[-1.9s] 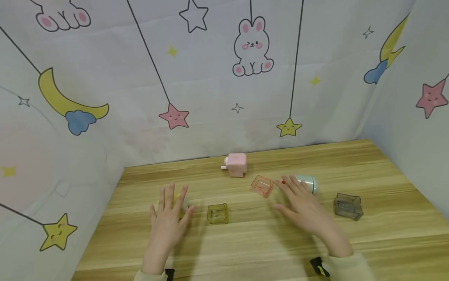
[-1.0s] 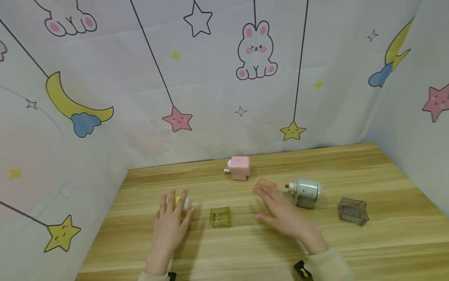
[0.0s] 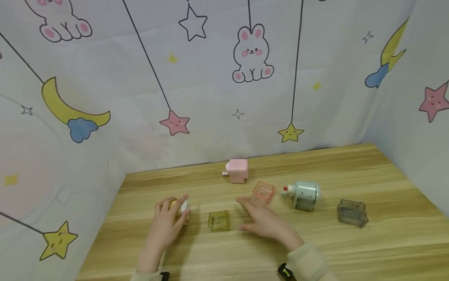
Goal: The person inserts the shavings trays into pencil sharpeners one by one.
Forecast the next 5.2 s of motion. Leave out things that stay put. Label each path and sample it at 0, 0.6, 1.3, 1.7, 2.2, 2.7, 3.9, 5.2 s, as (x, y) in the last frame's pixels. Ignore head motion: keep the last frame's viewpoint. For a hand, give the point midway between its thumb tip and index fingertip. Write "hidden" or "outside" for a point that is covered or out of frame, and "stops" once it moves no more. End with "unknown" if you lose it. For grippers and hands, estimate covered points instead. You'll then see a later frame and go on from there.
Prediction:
yellow pencil sharpener: (177, 210) (177, 210) (178, 210) (179, 210) (183, 212) (191, 214) (200, 216) (204, 219)
left hand: (185, 202) (181, 199) (181, 201) (184, 201) (187, 202) (195, 205) (202, 206) (203, 217)
right hand: (234, 210) (223, 215) (219, 219) (219, 220) (218, 221) (218, 221) stops

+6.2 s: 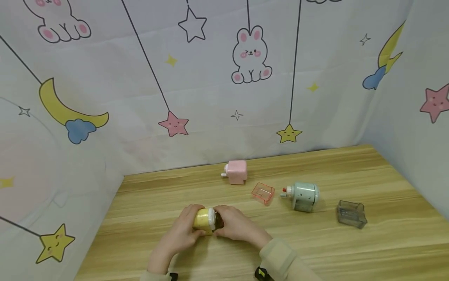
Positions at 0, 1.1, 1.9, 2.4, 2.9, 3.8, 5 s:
yellow pencil sharpener: (202, 220) (202, 220) (191, 217) stops
left hand: (203, 220) (202, 219) (191, 216) (194, 210) (205, 199) (225, 177) (232, 170)
right hand: (209, 221) (208, 221) (236, 206) (242, 205) (246, 201) (252, 193) (260, 189)

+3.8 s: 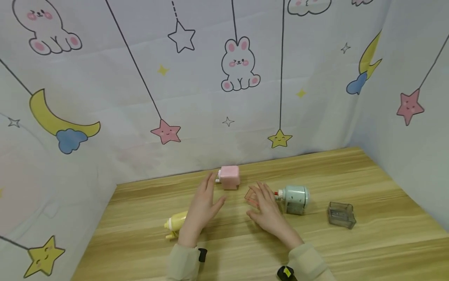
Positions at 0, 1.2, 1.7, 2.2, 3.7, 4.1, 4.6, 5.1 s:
pink pencil sharpener: (229, 177) (229, 177) (229, 176) (229, 176) (230, 181) (232, 184) (233, 187) (235, 190)
left hand: (218, 182) (224, 175) (226, 172) (226, 172) (229, 179) (229, 182) (231, 185) (233, 188)
right hand: (244, 197) (252, 193) (254, 192) (253, 194) (253, 195) (252, 195) stops

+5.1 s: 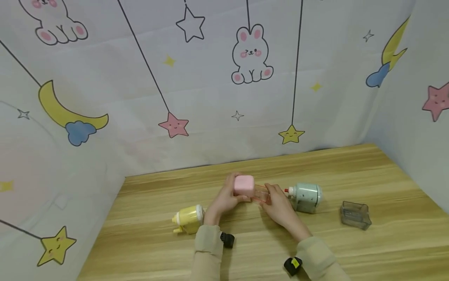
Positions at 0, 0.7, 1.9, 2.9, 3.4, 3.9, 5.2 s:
right hand: (258, 192) (254, 192) (253, 191) (248, 191) stops

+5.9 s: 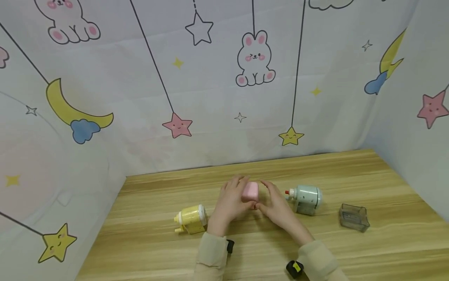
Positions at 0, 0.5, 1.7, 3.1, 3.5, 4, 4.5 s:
left hand: (248, 188) (255, 186) (275, 189) (301, 192) (303, 192) (304, 194) (304, 195)
right hand: (254, 191) (260, 185) (295, 187) (334, 205) (337, 211) (346, 216) (343, 214)

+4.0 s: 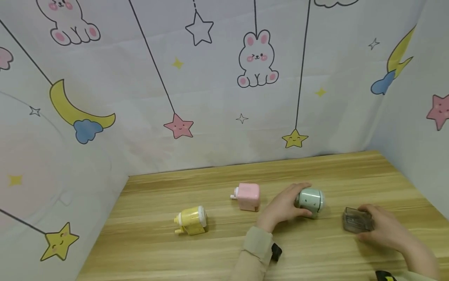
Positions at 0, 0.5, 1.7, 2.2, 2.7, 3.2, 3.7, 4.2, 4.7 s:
clear grey shavings tray: (358, 221) (353, 219) (335, 215) (334, 214) (333, 213) (333, 212) (332, 213) (331, 213) hidden
right hand: (350, 221) (347, 219) (326, 214) (325, 211) (324, 210) (320, 209) (317, 208) (317, 209) (313, 204)

